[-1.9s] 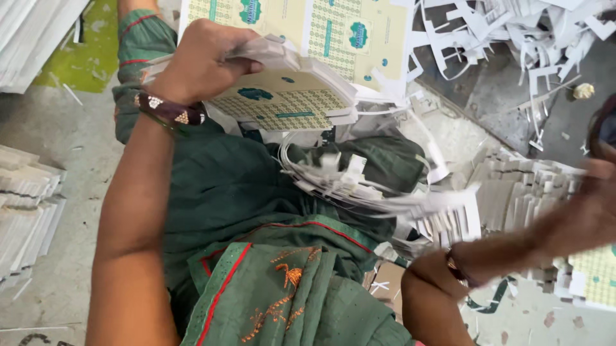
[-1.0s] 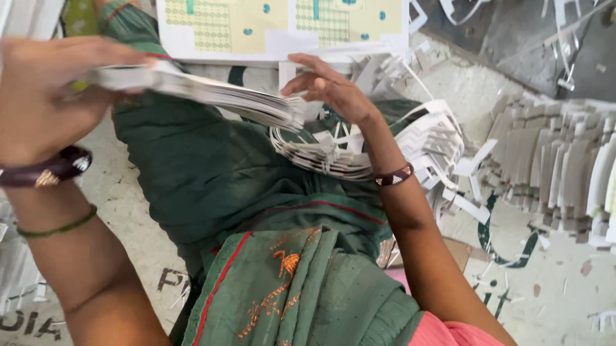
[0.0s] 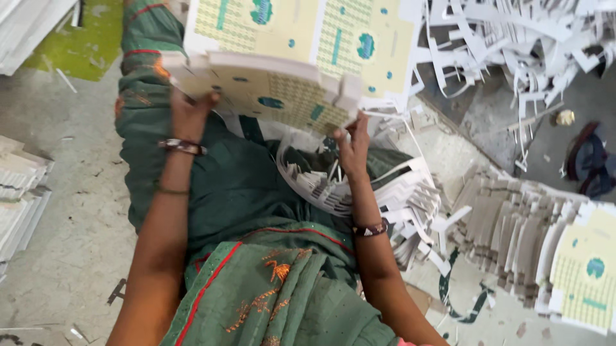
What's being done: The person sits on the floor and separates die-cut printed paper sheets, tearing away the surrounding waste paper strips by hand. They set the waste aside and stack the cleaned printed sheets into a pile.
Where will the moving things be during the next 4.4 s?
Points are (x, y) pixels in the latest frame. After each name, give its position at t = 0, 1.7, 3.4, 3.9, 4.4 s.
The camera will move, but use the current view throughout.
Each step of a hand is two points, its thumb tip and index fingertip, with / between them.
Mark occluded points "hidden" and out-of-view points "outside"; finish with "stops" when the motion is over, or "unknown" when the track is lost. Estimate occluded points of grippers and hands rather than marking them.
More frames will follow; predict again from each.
stack of die-cut printed carton blanks: (269, 91) (584, 281) (595, 267) stops
bundle of white waste paper strips: (375, 192) (375, 192) (318, 148) hidden hidden
left hand: (216, 90)/(204, 74) (271, 129)/(263, 107) (319, 144)/(324, 122) (268, 119)/(268, 98) (232, 103)/(230, 94)
right hand: (336, 131)/(347, 118) (552, 275)/(612, 311) (340, 130)/(358, 104) unknown

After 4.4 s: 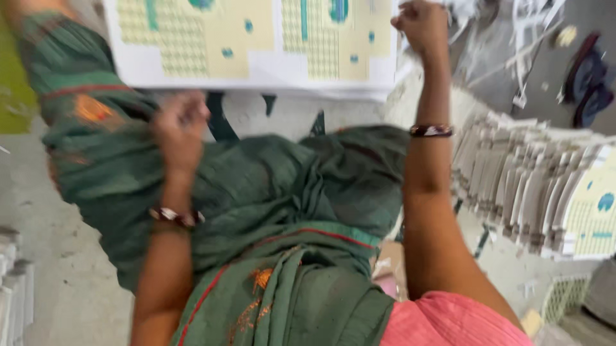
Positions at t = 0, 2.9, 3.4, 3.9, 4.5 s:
batch of printed die-cut sheets: (260, 38) (244, 67) (253, 70) (292, 33) (297, 68)
left hand: (201, 108)/(195, 98) (146, 82)/(112, 40) (152, 83)/(118, 40) (133, 44)/(116, 50) (144, 93)/(161, 90)

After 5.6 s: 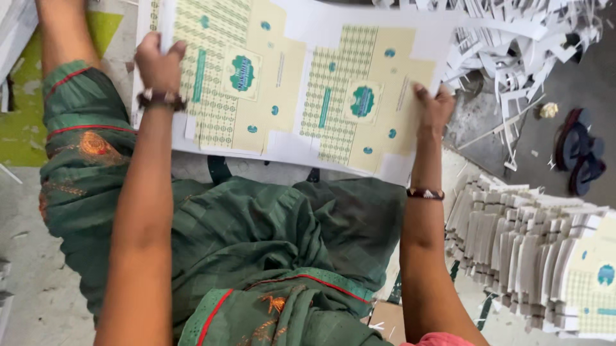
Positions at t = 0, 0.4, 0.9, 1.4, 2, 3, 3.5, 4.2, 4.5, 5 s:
batch of printed die-cut sheets: (303, 86) (329, 91) (311, 85) (328, 78) (324, 113) (310, 154) (295, 130) (290, 134) (292, 155) (303, 246)
left hand: (185, 38)/(172, 35) (102, 59)/(52, 25) (119, 41)/outside outside (102, 57)/(87, 6) (91, 20)/(105, 51) (166, 17)/(173, 41) (142, 24)/(135, 35) (290, 117)/(267, 118) (273, 231)/(249, 248)
right hand: (417, 82)/(421, 80) (505, 124)/(516, 112) (496, 130)/(517, 104) (543, 104)/(536, 75) (542, 141)/(525, 129) (507, 152)/(494, 147) (445, 85)/(449, 96) (289, 71)/(305, 95) (305, 108)/(320, 128) (288, 224)/(319, 235)

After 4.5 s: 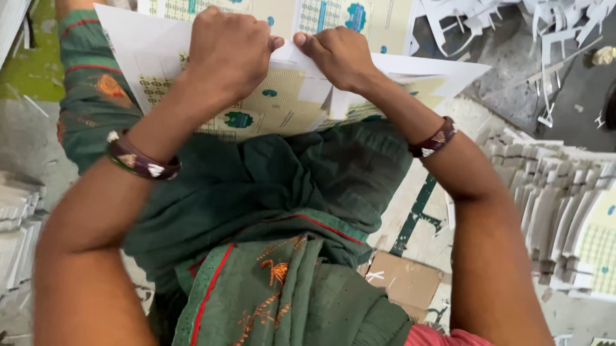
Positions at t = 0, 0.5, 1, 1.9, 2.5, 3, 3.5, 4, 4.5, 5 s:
batch of printed die-cut sheets: (289, 86) (297, 178) (300, 181) (295, 191) (291, 184) (291, 200) (304, 189) (299, 163) (286, 135) (282, 164)
left hand: (281, 38)/(259, 42) (265, 158)/(244, 176) (271, 163)/(247, 172) (270, 193)/(242, 210) (274, 160)/(250, 172) (278, 227)/(257, 211) (291, 199)/(309, 175) (294, 163)/(315, 136) (316, 205)/(292, 172) (302, 220)/(288, 195)
right hand: (302, 36)/(323, 63) (282, 155)/(316, 171) (333, 164)/(369, 158) (312, 181)/(338, 185) (349, 157)/(387, 154) (332, 184)/(369, 189) (342, 172)/(380, 181) (331, 168)/(347, 140) (336, 151)/(334, 136) (337, 175)/(329, 151)

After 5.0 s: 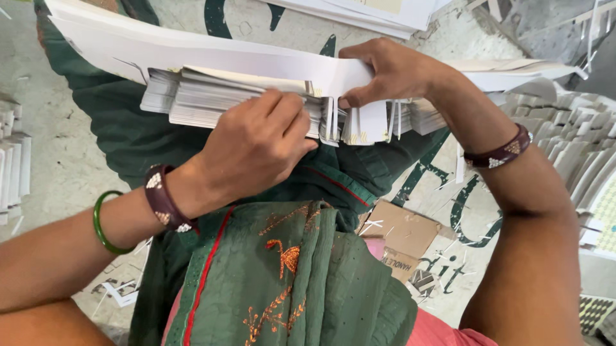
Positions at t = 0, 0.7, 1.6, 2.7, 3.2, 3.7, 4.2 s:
batch of printed die-cut sheets: (289, 86) (300, 102) (268, 92) (266, 92) (234, 98) (232, 89) (254, 23)
white waste paper borders: hidden hidden (274, 19) (277, 85) (291, 59) hidden hidden
left hand: (308, 150)/(295, 119) (297, 165)/(281, 130) (302, 134)/(315, 81) (306, 150)/(321, 130) (291, 186)/(314, 174) (237, 147)/(257, 112) (251, 45)/(253, 38)
right hand: (349, 106)/(342, 79) (346, 119)/(319, 95) (391, 45)/(403, 3) (369, 120)/(387, 114) (355, 66)/(390, 50) unknown

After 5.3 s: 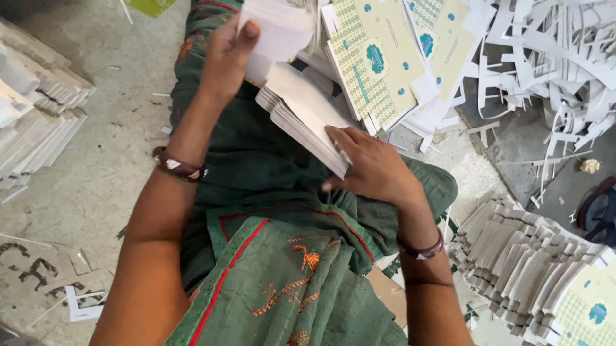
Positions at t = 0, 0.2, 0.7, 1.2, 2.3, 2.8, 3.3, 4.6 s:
batch of printed die-cut sheets: (308, 115) (312, 117) (331, 133) (333, 149) (342, 145) (313, 154) (296, 150) (333, 76)
white waste paper borders: (279, 29) (282, 30) (302, 41) (289, 67) (289, 35) (247, 16) (257, 30) hidden
left hand: (250, 30)/(269, 19) (260, 21)/(272, 15) (303, 26)/(300, 38) (275, 87)/(279, 89) (275, 79)/(280, 73) (264, 66)/(262, 77) outside/(202, 14) (253, 34)/(247, 25)
right hand: (329, 186)/(333, 128) (342, 193)/(322, 114) (328, 105)/(347, 28) (311, 29)/(316, 30) (308, 13)/outside (274, 6)/outside (399, 243)/(383, 148) (363, 88)/(361, 86)

